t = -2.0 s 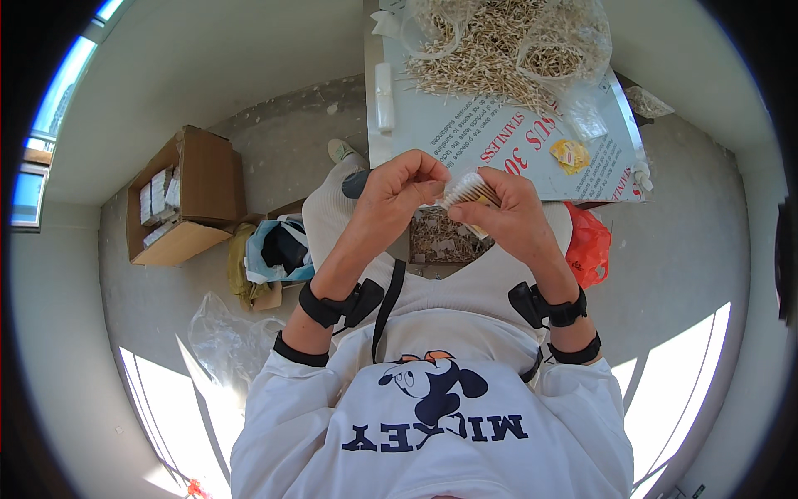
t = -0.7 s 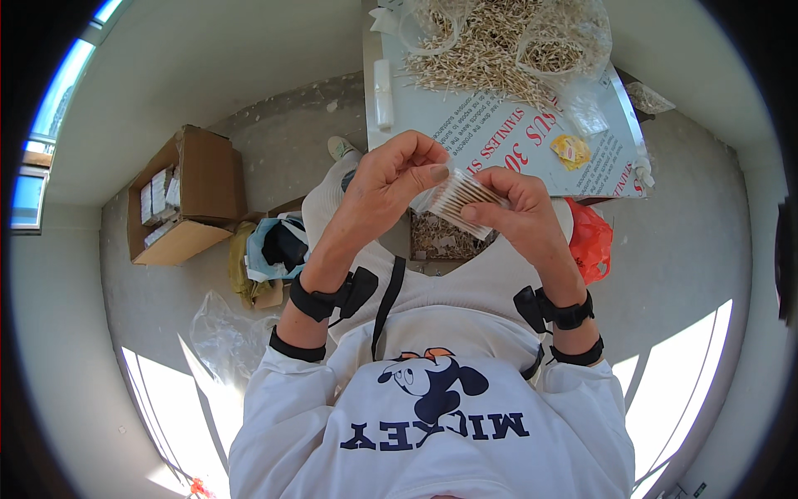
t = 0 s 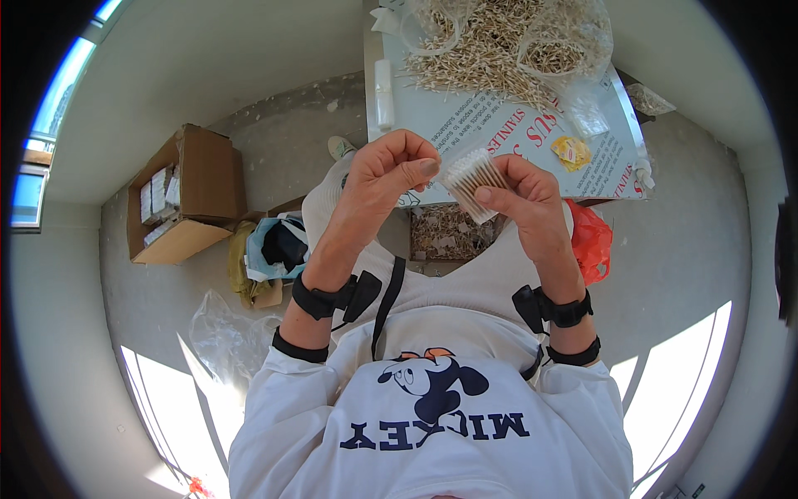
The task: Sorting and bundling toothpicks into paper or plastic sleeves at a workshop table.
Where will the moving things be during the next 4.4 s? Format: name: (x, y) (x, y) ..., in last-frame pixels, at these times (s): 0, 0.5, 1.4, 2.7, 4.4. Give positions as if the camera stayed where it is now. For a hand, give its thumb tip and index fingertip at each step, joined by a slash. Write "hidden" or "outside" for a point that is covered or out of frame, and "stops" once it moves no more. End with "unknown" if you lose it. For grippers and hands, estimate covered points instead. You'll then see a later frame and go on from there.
filled packet of cotton swabs: (474, 185) (469, 187) (463, 196) (447, 191) (451, 167)
left hand: (437, 167)/(438, 167) (451, 183)/(448, 173) (452, 138)/(434, 168) (434, 168)/(434, 164) (414, 119)/(423, 148)
right hand: (477, 193)/(473, 175) (478, 181)/(473, 173) (493, 157)/(487, 167) (494, 146)/(477, 161) (453, 172)/(469, 145)

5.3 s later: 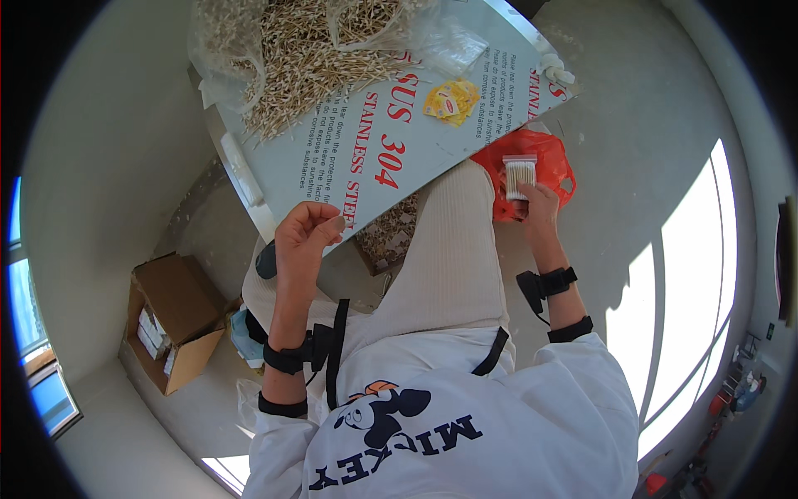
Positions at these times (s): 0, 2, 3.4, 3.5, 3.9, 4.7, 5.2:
small empty clear plastic sleeve: hidden (224, 274) (231, 284) (233, 281) (232, 291) (238, 288) (249, 276)
left hand: (340, 220)/(338, 212) (280, 243)/(281, 240) (266, 257)/(268, 261) (266, 258)/(270, 263) (260, 256)/(265, 263) (279, 254)/(274, 253) (288, 255)/(279, 256)
right hand: (520, 181)/(515, 183) (299, 226)/(293, 219) (304, 244)/(305, 236) stops

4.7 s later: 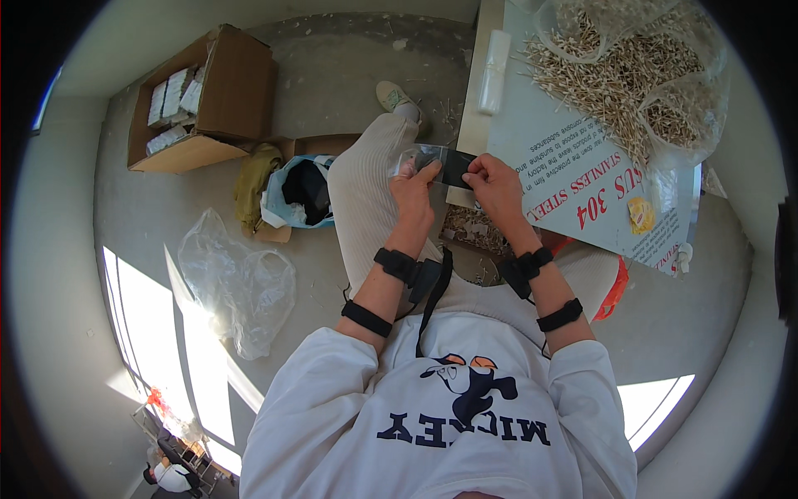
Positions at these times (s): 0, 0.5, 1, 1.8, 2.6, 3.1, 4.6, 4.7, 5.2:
small empty clear plastic sleeve: (419, 163) (434, 165) stops
crumpled white tissue: (683, 257) (683, 257) (683, 257) (683, 257) (683, 257) (683, 257) (660, 232) (659, 245) (694, 317)
left hand: (437, 162)/(430, 155) (442, 171)/(429, 162) (484, 118)/(485, 106) (534, 105)/(537, 102) (516, 113)/(514, 111) (538, 117)/(537, 112) (606, 229)/(606, 213) (628, 243)/(627, 232) (633, 280)/(632, 272)
right hand: (467, 178)/(474, 173) (464, 176)/(470, 170) (549, 106)/(563, 113) (547, 116)/(550, 115) (559, 228)/(565, 228) (563, 181)/(568, 181) (646, 233)/(663, 216) (639, 248)/(658, 224) (670, 323)/(683, 308)

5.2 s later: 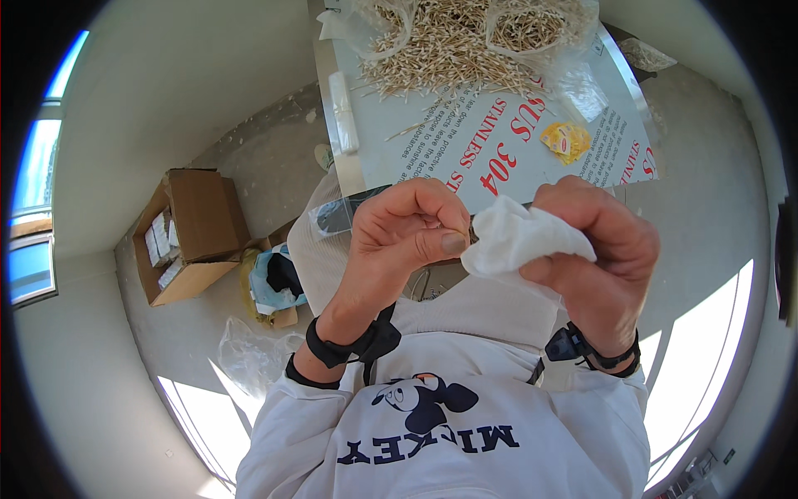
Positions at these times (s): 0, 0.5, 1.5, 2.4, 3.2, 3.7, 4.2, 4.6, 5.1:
crumpled white tissue: (521, 240) (669, 498) (680, 252) (631, 133) stops
small bunch of cotton swabs: hidden hidden hidden (416, 119) (415, 130) (425, 134) (425, 134) (430, 135) (435, 143)
left hand: (459, 237)/(455, 228) (442, 268)/(440, 247) (424, 209)/(421, 205) (390, 138)/(393, 132) (410, 143)/(410, 137) (409, 150)/(410, 149) (429, 118)/(431, 114) (409, 132)/(411, 129) (425, 127)/(426, 123)
right hand: (523, 263)/(533, 232) (640, 373)/(672, 374) (646, 164)/(674, 142) (446, 127)/(443, 114) (437, 131)/(434, 127) (450, 131)/(454, 126) (466, 122)/(472, 118) (461, 130)/(459, 129) (470, 123)/(467, 121)

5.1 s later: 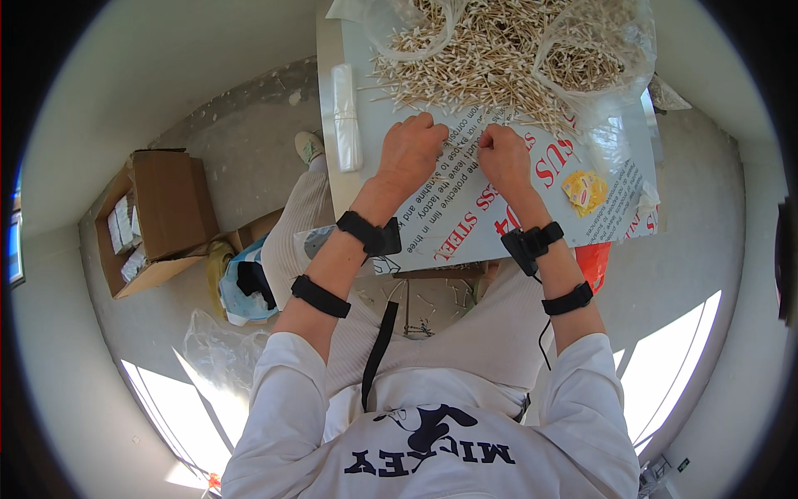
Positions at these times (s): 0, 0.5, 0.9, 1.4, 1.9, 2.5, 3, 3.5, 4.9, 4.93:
left hand: (437, 148)/(439, 145) (445, 149)/(446, 145) (434, 160)/(432, 157) (431, 137)/(433, 138) (429, 151)/(430, 150) (427, 151)/(430, 152) (424, 151)/(426, 153) (428, 152)/(430, 153) (411, 112)/(412, 105) (414, 115)/(417, 109)
right hand: (485, 149)/(482, 146) (481, 151)/(476, 147) (471, 160)/(465, 155) (469, 137)/(472, 136) (487, 144)/(486, 142) (481, 157)/(479, 154) (490, 178)/(495, 172) (493, 118)/(496, 117) (465, 108)/(458, 98) (475, 106)/(467, 96)

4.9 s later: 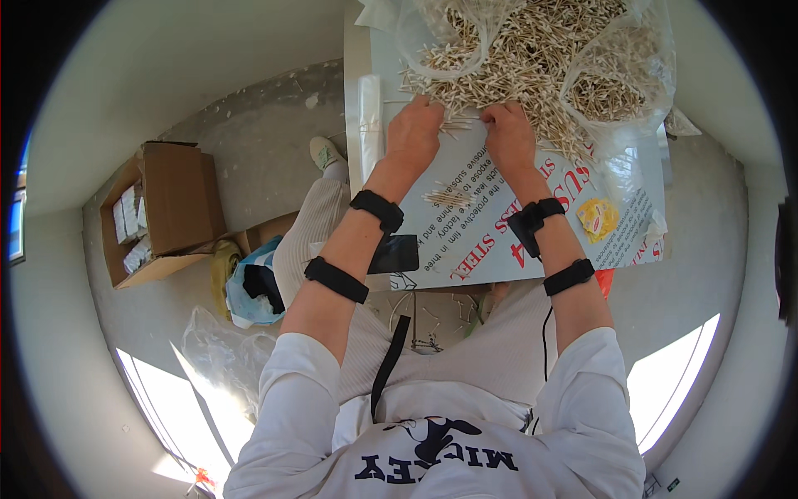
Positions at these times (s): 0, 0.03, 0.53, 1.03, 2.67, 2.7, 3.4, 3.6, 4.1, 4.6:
single cotton swab: hidden hidden hidden (455, 165) (456, 272) (446, 264) (425, 291) (427, 287) (440, 278) (452, 268)
left hand: (434, 129)/(436, 122) (437, 132)/(441, 126) (429, 125)/(433, 122) (433, 167)/(434, 161) (447, 274)/(445, 270) (441, 270)/(439, 266) (417, 296)/(411, 293) (417, 293)/(413, 290) (417, 289)/(413, 286) (441, 273)/(440, 267)
right hand: (487, 128)/(480, 118) (497, 127)/(490, 117) (493, 155)/(495, 150) (481, 169)/(482, 166) (489, 300)/(492, 301) (490, 301)/(493, 301) (476, 144)/(478, 142) (488, 138)/(486, 134) (539, 160)/(535, 154) (526, 245)/(522, 242)

